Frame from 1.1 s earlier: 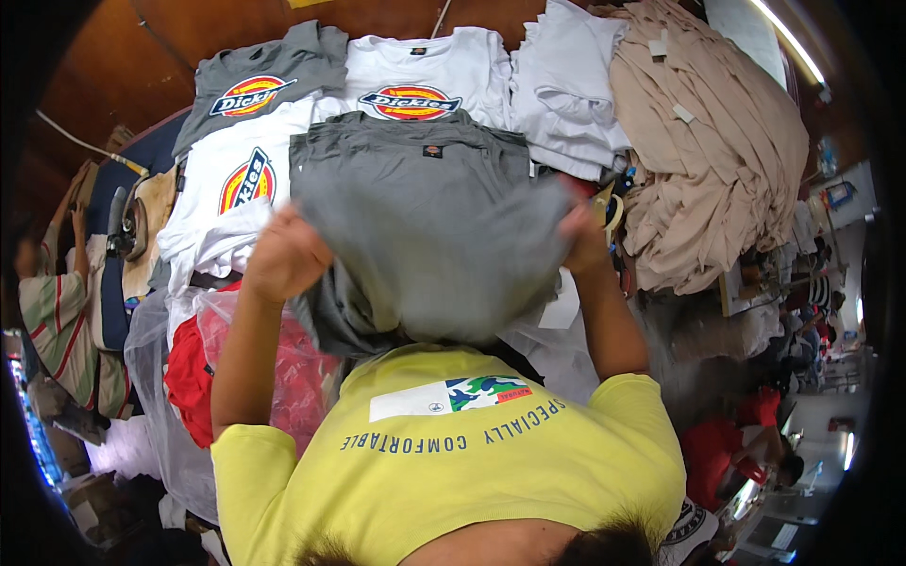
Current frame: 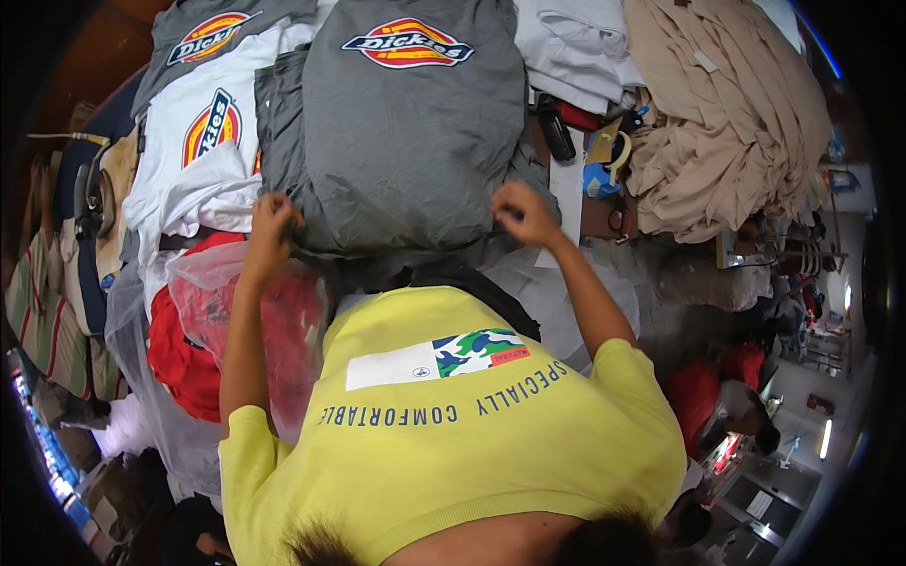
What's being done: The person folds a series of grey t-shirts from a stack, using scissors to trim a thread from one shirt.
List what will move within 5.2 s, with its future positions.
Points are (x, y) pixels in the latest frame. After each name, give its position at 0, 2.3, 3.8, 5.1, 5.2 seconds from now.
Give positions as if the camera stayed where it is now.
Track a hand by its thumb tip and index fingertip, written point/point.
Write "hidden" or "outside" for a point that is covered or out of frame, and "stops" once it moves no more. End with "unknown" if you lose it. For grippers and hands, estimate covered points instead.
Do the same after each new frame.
grey Dickies t-shirt: (408, 120) (391, 66) (395, 137) (382, 143) (384, 143)
left hand: (281, 232)/(294, 216) (185, 189)/(185, 177) (293, 237)/(288, 239) (313, 221)/(293, 210) (309, 221)/(290, 212)
right hand: (499, 216)/(496, 208) (655, 97)/(650, 80) (605, 218)/(609, 211) (633, 214)/(636, 211) (632, 214)/(635, 210)

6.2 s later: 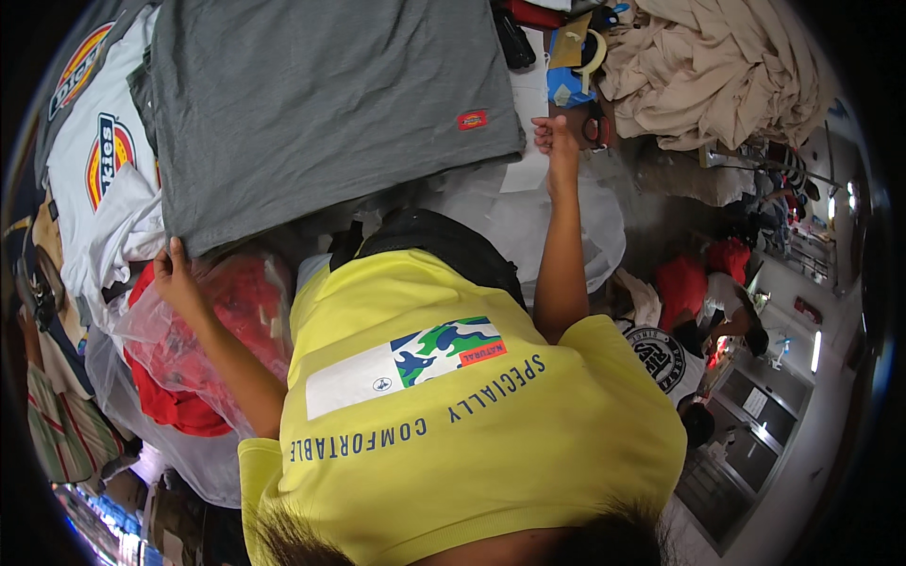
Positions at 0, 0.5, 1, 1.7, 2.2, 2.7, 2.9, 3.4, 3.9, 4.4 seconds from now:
grey Dickies t-shirt: (328, 92) (329, 79) (346, 109) (335, 106) (333, 116) (362, 126) (354, 138) (350, 258) (330, 129) (337, 131)
left hand: (172, 239)/(174, 241) (176, 184)/(158, 174) (282, 317)/(284, 310) (212, 189)/(195, 180) (196, 243)/(185, 210) (269, 138)/(258, 137) (292, 163)/(278, 155) (163, 266)/(165, 235) (178, 86)/(213, 76) (202, 195)/(204, 184)
right hand: (558, 117)/(533, 124) (496, 75)/(507, 72) (497, 223)/(500, 216) (477, 86)/(485, 69) (525, 120)/(534, 113) (466, 58)/(458, 51) (452, 86)/(430, 89) (640, 137)/(582, 115) outside (504, 94)/(491, 95)

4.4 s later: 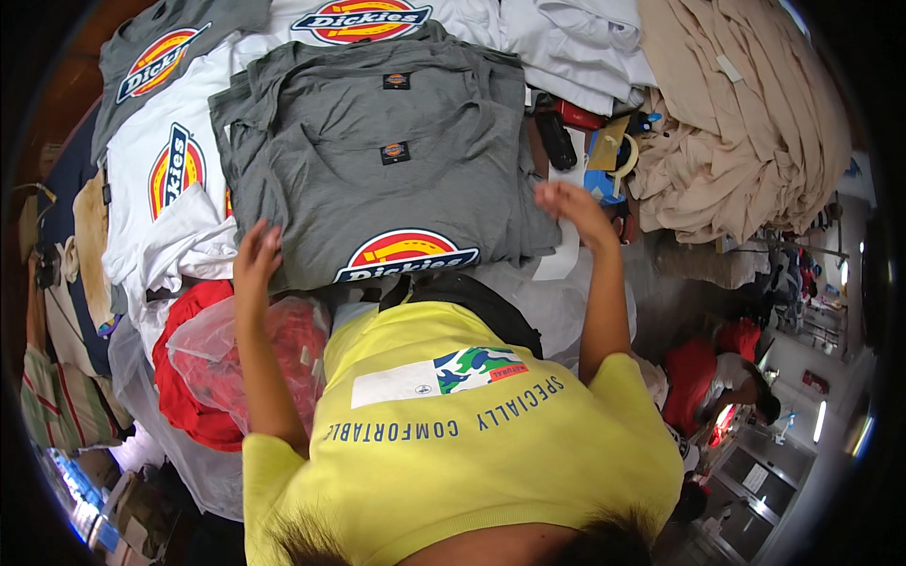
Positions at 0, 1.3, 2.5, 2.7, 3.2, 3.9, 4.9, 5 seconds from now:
grey Dickies t-shirt: (401, 209) (410, 229) (400, 199) (398, 196) stops
left hand: (269, 239)/(269, 227) (320, 329)/(299, 319) (296, 117)/(272, 120) (299, 107)/(275, 110) (433, 179)/(435, 148) (486, 235)/(495, 199) (258, 157)/(272, 158) (272, 150)/(290, 153)
right hand: (547, 193)/(534, 191) (563, 268)/(558, 263) (466, 95)/(480, 90) (453, 80)/(476, 77) (449, 81)/(472, 80) (452, 66)/(478, 68) (505, 94)/(496, 97) (502, 89)/(486, 97)

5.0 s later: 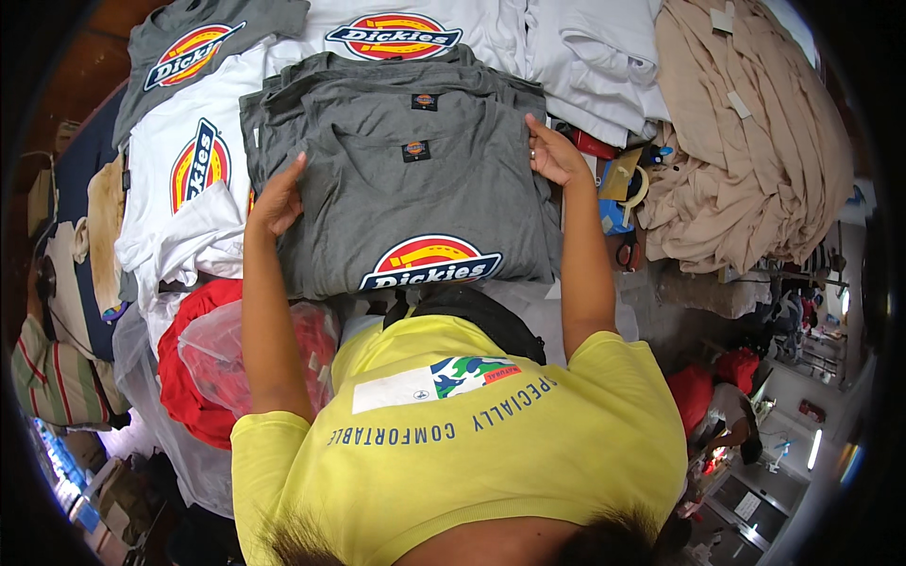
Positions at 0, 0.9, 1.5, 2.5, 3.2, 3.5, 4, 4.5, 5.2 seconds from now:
grey Dickies t-shirt: (422, 208) (416, 205) (435, 251) outside (405, 179) (407, 187) (397, 180) (400, 169) (387, 146)
left hand: (304, 154)/(320, 160) (255, 114)/(313, 106) (435, 369)/(439, 244) unknown
right hand: (528, 120)/(512, 126) (553, 91)/(499, 89) unknown

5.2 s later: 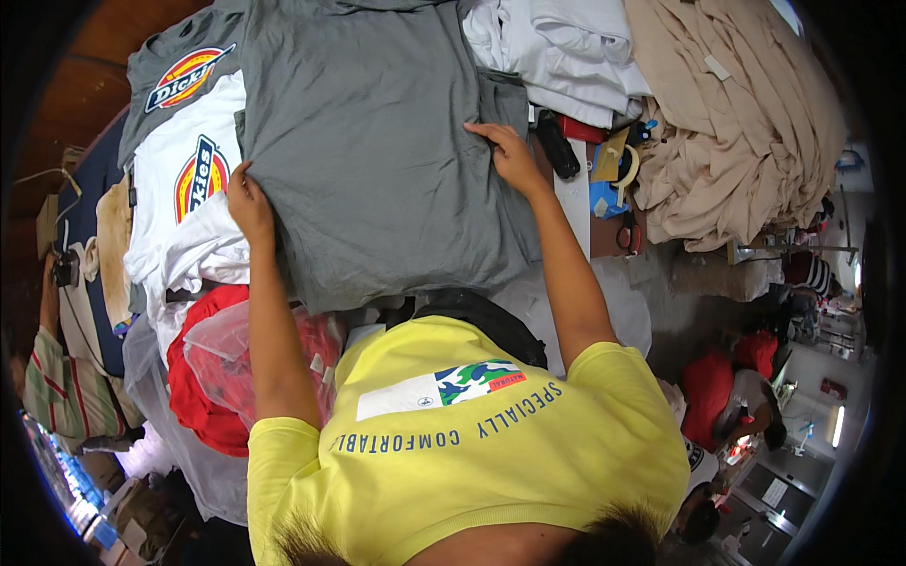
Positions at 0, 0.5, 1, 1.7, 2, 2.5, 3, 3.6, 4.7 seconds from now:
grey Dickies t-shirt: (375, 149) (366, 137) (367, 126) (397, 322) (357, 163) (368, 276) (404, 209) (375, 212) (405, 179)
left hand: (255, 177)/(250, 158) (253, 156)/(242, 141) (232, 166)/(226, 147) (134, 367)/(124, 339) unknown
right hand: (489, 151)/(472, 122) (470, 96)/(461, 68) (499, 92)/(501, 80) (678, 235)/(667, 222) (751, 57)/(742, 30) (829, 219)/(827, 199) (547, 156)/(538, 153) (715, 136)/(711, 114) (566, 71)/(567, 57)

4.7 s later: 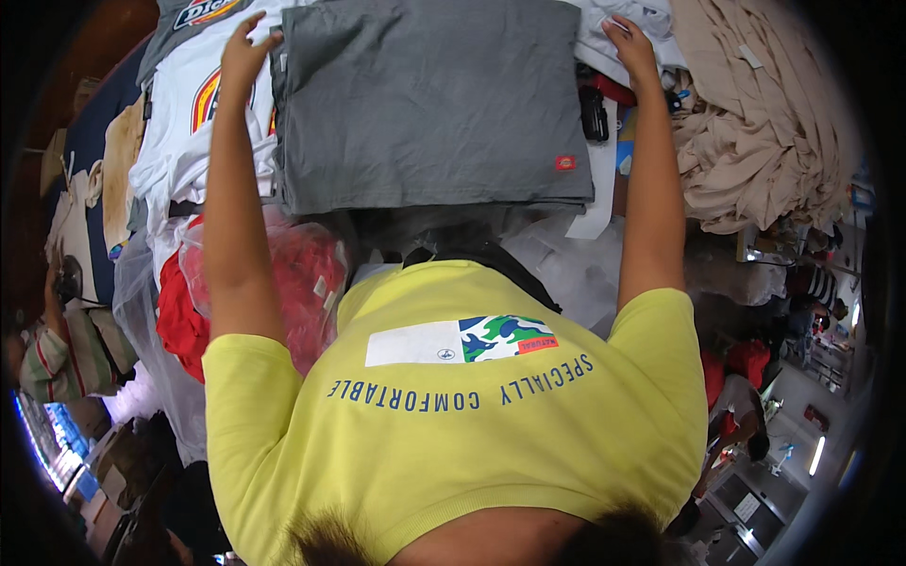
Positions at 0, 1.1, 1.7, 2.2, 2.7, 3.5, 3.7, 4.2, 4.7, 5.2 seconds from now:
grey Dickies t-shirt: (432, 106) (416, 123) (419, 122) (422, 123) (424, 118) (421, 122) (419, 118) (422, 103) (428, 98) (313, 89)
left hand: (265, 39)/(257, 20) (314, 233)/(281, 213) (311, 235)/(289, 214) (309, 240)/(304, 221) (282, 221)/(271, 212) (278, 221)/(261, 215) (279, 223)/(261, 216) (258, 109)/(249, 102) (289, 41)/(285, 35) (68, 163)/(59, 135)
right hand: (601, 26)/(603, 16) (523, 189)/(530, 158) (540, 215)/(550, 187) unknown

